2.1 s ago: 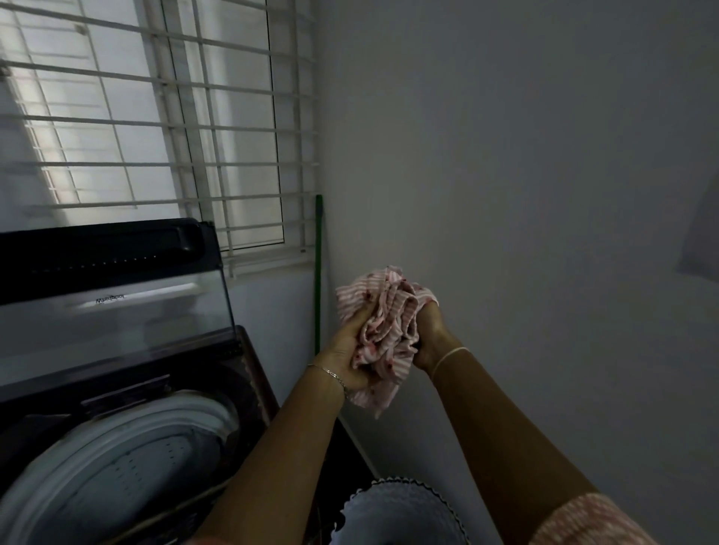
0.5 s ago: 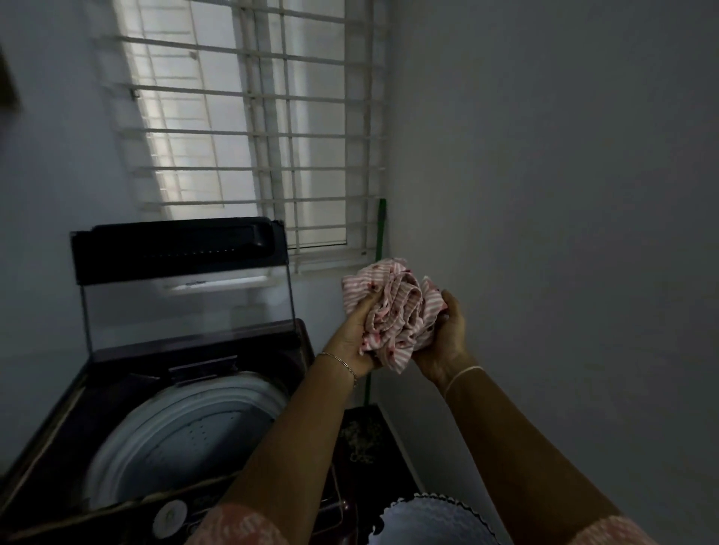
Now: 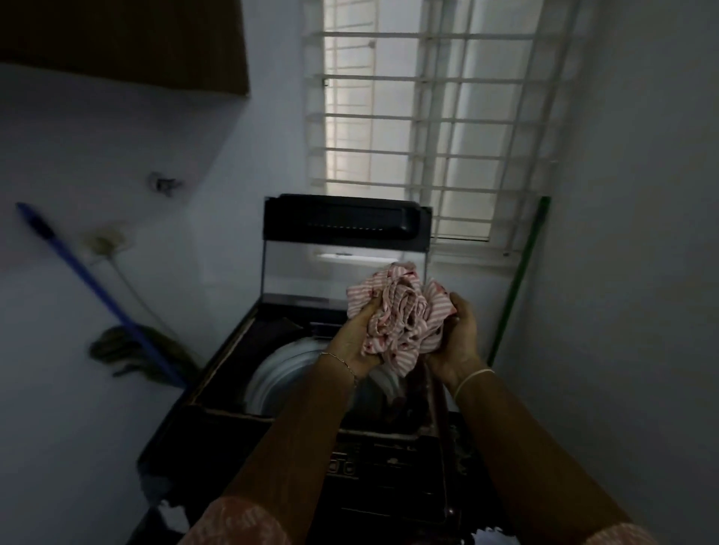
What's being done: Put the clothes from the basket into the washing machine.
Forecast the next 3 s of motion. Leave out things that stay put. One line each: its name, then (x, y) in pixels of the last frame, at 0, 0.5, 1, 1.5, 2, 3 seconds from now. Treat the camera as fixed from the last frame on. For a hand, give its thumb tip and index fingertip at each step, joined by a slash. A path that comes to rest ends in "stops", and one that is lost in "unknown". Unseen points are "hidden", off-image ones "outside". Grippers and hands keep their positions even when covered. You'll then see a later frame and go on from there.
pink and white striped garment: (400, 315) (310, 309) (313, 367) (307, 430) (293, 433) hidden
left hand: (385, 297)/(409, 306) (300, 303)/(323, 306) (306, 373)/(311, 372) (304, 417)/(299, 419) (313, 390)/(315, 393) (527, 411)/(536, 411)
right hand: (445, 292)/(411, 287) (350, 294)/(327, 294) (341, 354)/(327, 361) (323, 403)/(322, 419) (330, 383)/(327, 395) (557, 413)/(542, 405)

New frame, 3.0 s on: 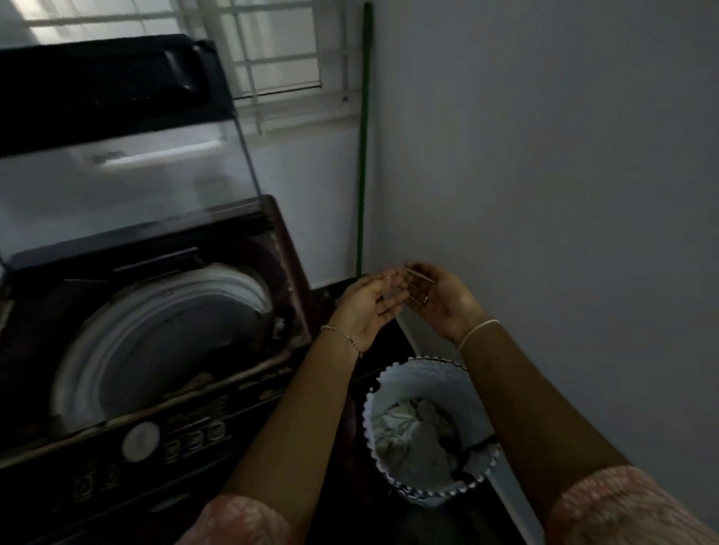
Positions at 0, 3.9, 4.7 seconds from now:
cream floral sheet: (416, 440) (472, 375) (494, 343)
left hand: (392, 280)/(401, 274) (441, 368)/(436, 351) (467, 315)/(474, 317)
right hand: (420, 268)/(405, 266) (485, 339)/(455, 336) (458, 375)/(508, 307)

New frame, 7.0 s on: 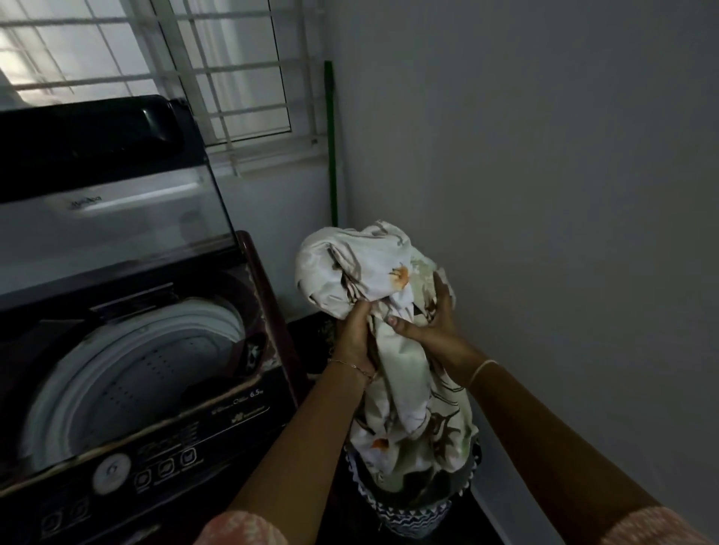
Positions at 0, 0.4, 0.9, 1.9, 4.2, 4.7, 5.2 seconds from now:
cream floral sheet: (393, 326) (392, 329) (418, 331) (415, 318) hidden hidden (351, 268)
left hand: (382, 296)/(389, 292) (316, 269)/(315, 253) (376, 299)/(318, 246) (375, 282)/(351, 251) unknown
right hand: (383, 323)/(430, 273) (380, 335)/(423, 268) (408, 323)/(439, 276) (396, 267)/(412, 223) unknown

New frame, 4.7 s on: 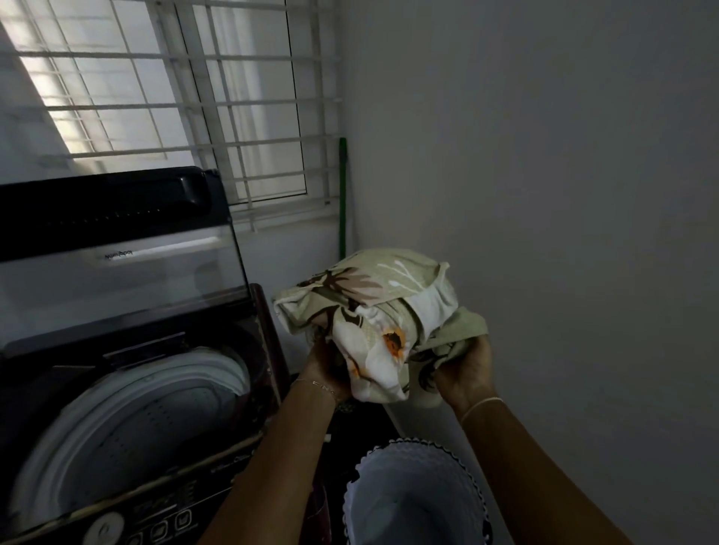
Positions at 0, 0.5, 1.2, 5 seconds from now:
cream floral sheet: hidden (357, 327) (357, 336) (151, 420)

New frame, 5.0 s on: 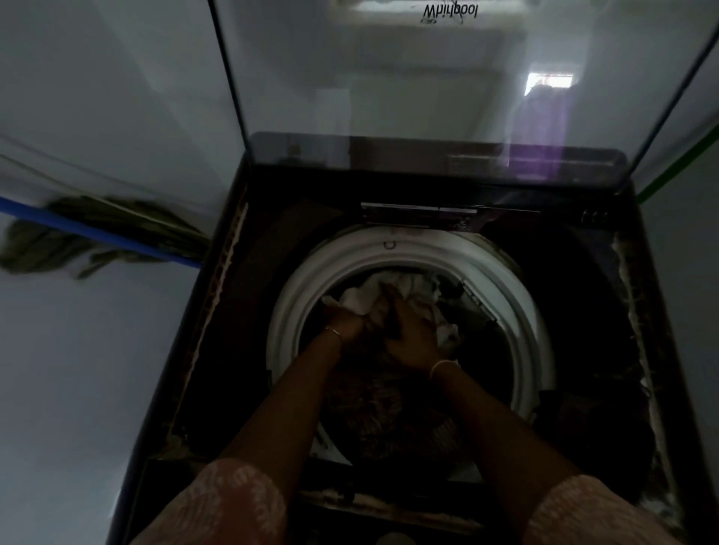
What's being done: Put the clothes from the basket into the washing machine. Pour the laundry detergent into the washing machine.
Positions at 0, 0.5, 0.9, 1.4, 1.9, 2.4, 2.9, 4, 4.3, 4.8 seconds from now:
cream floral sheet: (393, 309) (400, 299) (396, 308) (390, 324) (391, 363) stops
colorful detergent packet: hidden hidden hidden hidden hidden (159, 479) (159, 479) (159, 479) (156, 483) (178, 469)
right hand: (368, 334)/(384, 288) (379, 343)/(385, 308) unknown

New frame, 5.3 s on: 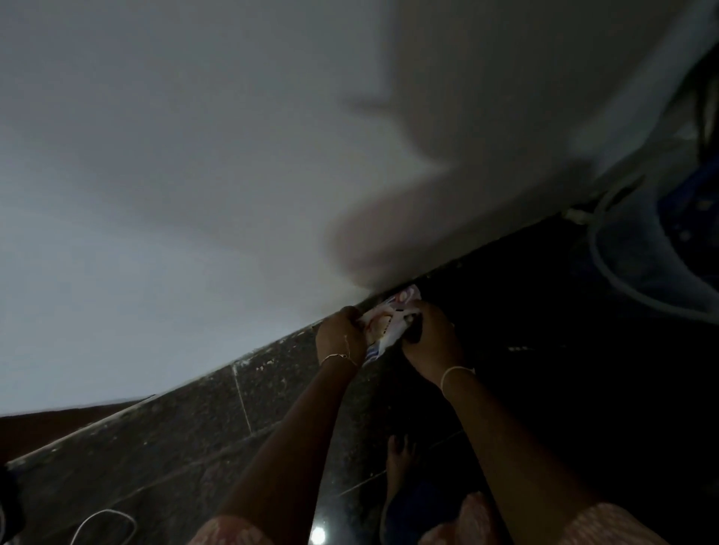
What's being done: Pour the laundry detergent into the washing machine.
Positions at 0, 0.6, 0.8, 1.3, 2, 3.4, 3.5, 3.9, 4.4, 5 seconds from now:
colorful detergent packet: (386, 324) (383, 371) (410, 399) hidden hidden hidden hidden hidden hidden hidden
left hand: (358, 320)/(360, 313) (342, 408)/(349, 378) unknown
right hand: (400, 341)/(403, 309) (456, 427)/(453, 297) unknown

